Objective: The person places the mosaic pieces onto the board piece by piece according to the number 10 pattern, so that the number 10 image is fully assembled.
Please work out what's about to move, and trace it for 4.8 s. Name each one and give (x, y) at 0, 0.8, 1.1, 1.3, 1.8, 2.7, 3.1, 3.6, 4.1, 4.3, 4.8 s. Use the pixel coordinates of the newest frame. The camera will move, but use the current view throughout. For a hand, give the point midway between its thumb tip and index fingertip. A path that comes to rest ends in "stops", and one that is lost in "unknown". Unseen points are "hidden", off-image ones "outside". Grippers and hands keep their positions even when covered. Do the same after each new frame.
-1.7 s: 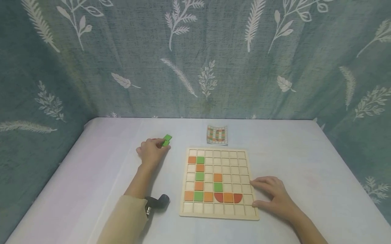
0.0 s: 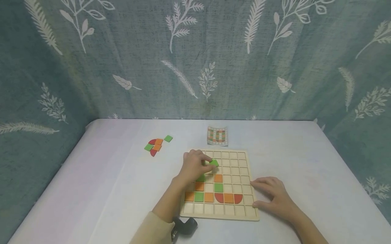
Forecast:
green square tile: (214, 163) (218, 169) stops
red quarter-circle tile: (153, 152) (153, 152) (153, 152) (153, 152) (154, 154) (154, 157) (160, 159) (171, 159) (194, 158) (203, 156) (214, 159)
left hand: (208, 164) (213, 168) (205, 162) (194, 158) (162, 151) (151, 157) (159, 160) (169, 160) (191, 159) (201, 157) (212, 161)

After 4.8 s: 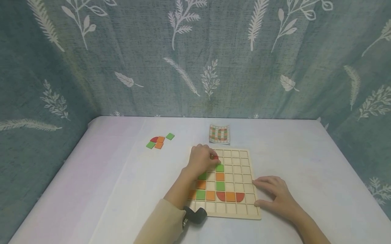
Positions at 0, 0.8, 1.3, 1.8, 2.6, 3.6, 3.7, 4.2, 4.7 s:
orange square tile: (159, 145) (159, 145) (159, 145) (159, 145) (159, 145) (189, 149) (195, 149) (220, 152) (228, 158)
left hand: (214, 159) (218, 158) (203, 151) (179, 147) (157, 145) (184, 150) (190, 149) (215, 153) (224, 158)

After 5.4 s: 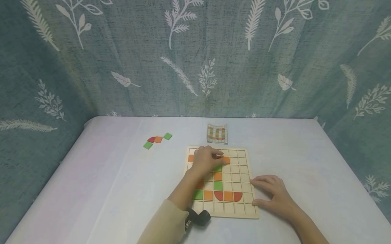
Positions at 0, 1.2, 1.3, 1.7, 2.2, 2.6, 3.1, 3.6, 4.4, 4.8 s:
red quarter-circle tile: (152, 140) (152, 140) (152, 140) (152, 140) (150, 139) (156, 137) (172, 134) (195, 139) (231, 156) (234, 160)
left hand: (220, 157) (161, 145) (155, 144) (143, 140) (145, 139) (153, 138) (168, 135) (189, 139) (225, 157) (229, 160)

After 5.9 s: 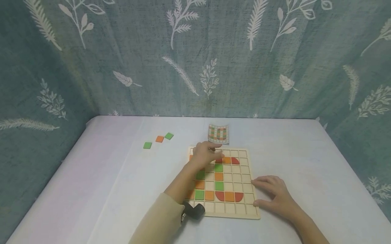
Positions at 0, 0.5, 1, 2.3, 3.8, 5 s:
green square tile: (147, 146) (147, 146) (147, 146) (171, 163) (222, 167) (236, 170)
left hand: (218, 149) (187, 141) (153, 139) (165, 162) (216, 168) (229, 168)

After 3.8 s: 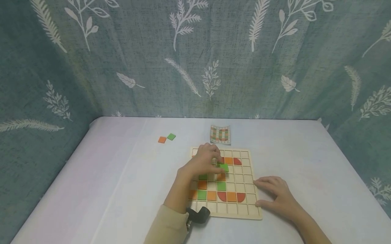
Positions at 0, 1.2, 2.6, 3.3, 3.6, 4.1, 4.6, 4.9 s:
green square tile: (224, 167) (238, 170) stops
orange square tile: (162, 140) (162, 140) (162, 140) (162, 140) (165, 141) (167, 149) (176, 160) (179, 164)
left hand: (218, 169) (231, 168) (168, 144) (159, 139) (159, 141) (162, 150) (171, 161) (175, 165)

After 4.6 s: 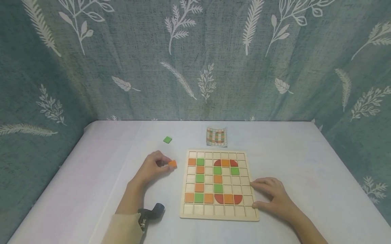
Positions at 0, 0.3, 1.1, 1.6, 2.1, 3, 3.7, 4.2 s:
orange square tile: (172, 163) (176, 167) (203, 176) (218, 180) (228, 179) (237, 180) stops
left hand: (167, 164) (171, 168) (197, 176) (213, 180) (223, 179) (231, 180) (208, 164) (183, 149)

